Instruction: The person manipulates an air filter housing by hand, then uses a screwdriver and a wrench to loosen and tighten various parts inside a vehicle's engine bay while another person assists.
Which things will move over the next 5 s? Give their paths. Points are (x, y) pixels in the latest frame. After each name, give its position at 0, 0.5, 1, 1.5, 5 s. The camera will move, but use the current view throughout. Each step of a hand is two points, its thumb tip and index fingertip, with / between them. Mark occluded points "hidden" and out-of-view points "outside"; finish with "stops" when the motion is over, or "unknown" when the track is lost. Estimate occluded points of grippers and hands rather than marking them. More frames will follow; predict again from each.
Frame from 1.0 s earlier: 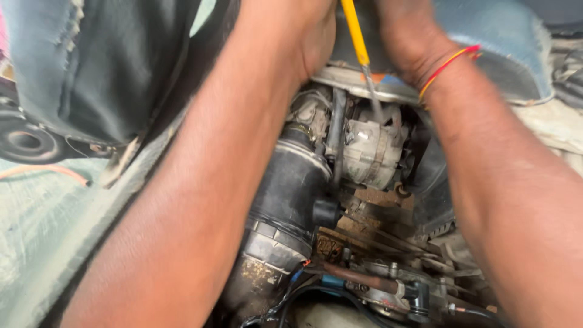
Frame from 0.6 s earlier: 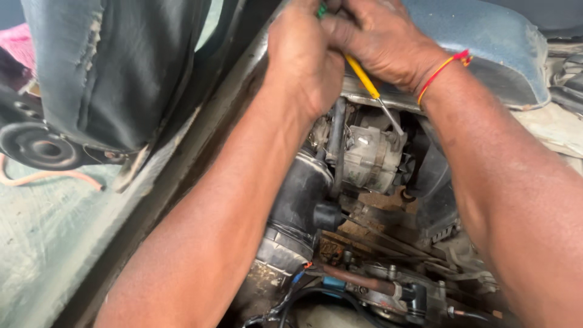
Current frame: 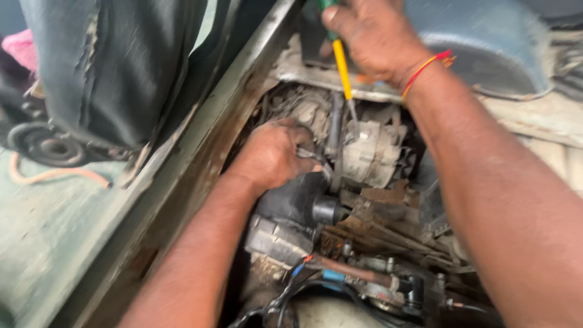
screwdriver with green handle and yellow shaft: (339, 50) (333, 52) (329, 68) (338, 74) (321, 81)
left hand: (319, 166)/(308, 149) (322, 167)/(302, 115) (322, 169)/(313, 118) (323, 169)/(316, 116) (329, 112)/(322, 108)
right hand: (328, 13)/(328, 19) (326, 16)/(332, 4) (343, 47)/(345, 2) (351, 49)/(358, 12) outside/(327, 22)

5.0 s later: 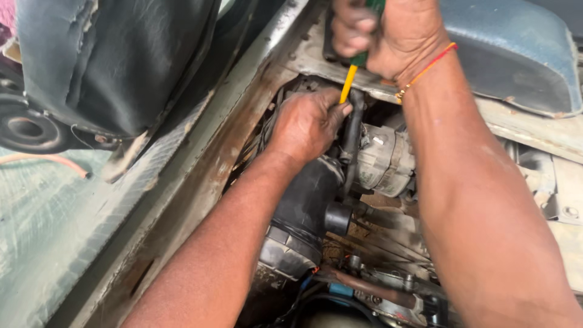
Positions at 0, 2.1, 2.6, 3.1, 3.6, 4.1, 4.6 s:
left hand: (352, 107)/(344, 101) (348, 106)/(336, 104) (338, 119)/(335, 106) (346, 129)/(337, 120) (339, 116)/(340, 107) (331, 111)/(337, 103) (338, 108)/(338, 101)
right hand: outside/(372, 1) (351, 17)/(353, 35) (393, 79)/(399, 84) outside (428, 168)/(416, 170) (345, 121)/(353, 110) (347, 111)/(350, 110)

